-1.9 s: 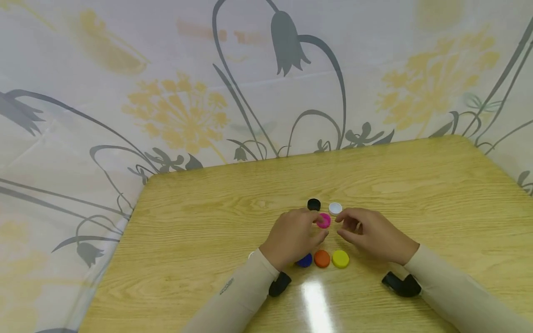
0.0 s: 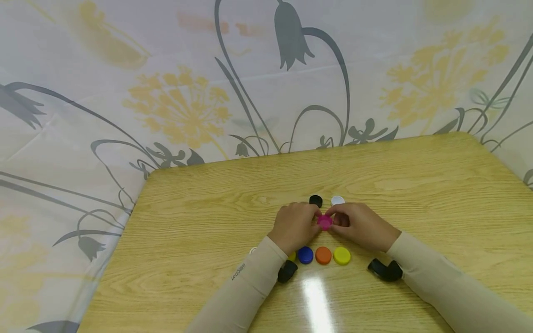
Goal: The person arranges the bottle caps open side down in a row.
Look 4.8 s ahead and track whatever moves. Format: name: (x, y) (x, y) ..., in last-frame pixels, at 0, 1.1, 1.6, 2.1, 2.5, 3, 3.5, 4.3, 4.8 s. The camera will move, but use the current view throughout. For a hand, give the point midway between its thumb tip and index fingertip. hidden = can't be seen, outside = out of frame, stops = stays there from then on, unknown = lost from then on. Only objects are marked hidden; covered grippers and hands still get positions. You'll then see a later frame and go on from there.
pink bottle cap: (326, 222) (333, 229) (338, 230) (339, 232) (338, 234) (339, 233) (340, 230) (342, 230) (358, 243)
left hand: (324, 221) (334, 230) (338, 230) (340, 231) (339, 233) (336, 234) (340, 232) (340, 232) (354, 243)
right hand: (329, 223) (335, 232) (341, 230) (344, 226) (344, 229) (343, 232) (344, 230) (345, 232) (358, 247)

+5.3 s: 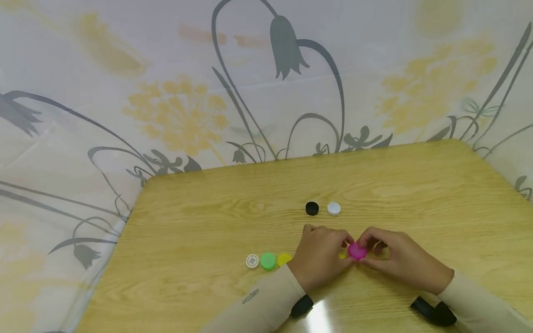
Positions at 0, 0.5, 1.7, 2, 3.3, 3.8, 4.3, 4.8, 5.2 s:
pink bottle cap: (357, 251) (358, 259) (358, 261) stops
white bottle cap with blue label: (334, 208) (334, 208) (334, 208) (334, 208) (334, 207) (335, 202) (336, 200) stops
left hand: (357, 250) (359, 260) (357, 257) (335, 222) (333, 208) (335, 201) stops
right hand: (359, 255) (359, 261) (359, 260) (354, 231) (337, 208) (338, 204) (337, 203) (337, 198) (338, 199)

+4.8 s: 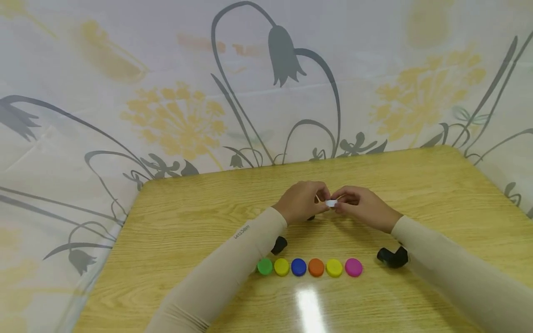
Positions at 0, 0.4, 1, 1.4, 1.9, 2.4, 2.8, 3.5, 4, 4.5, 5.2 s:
white bottle cap with blue label: (331, 203) (334, 201) (361, 228) (373, 250) (375, 264) stops
black bottle cap: (311, 217) (311, 217) (311, 217) (311, 217) (311, 217) (311, 217) (311, 217) (311, 217) (309, 213) (310, 210) (314, 207)
left hand: (330, 205) (332, 203) (357, 230) (369, 251) (372, 266) (369, 264) (365, 257) (309, 203) (308, 210) (310, 211) (315, 205)
right hand: (334, 202) (334, 203) (360, 229) (372, 252) (373, 264) (372, 266) (373, 258) (328, 216) (315, 213) (314, 212) (319, 208)

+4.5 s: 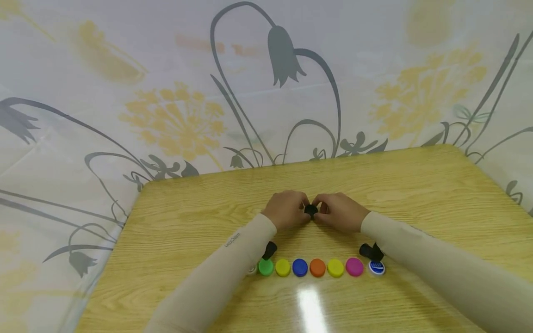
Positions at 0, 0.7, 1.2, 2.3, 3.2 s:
black bottle cap: (311, 210) (315, 206) (317, 205) (347, 217) (403, 260)
left hand: (311, 211) (316, 205) (316, 207) (345, 220) (400, 262)
right hand: (315, 212) (320, 208) (320, 203) (350, 218) (402, 260)

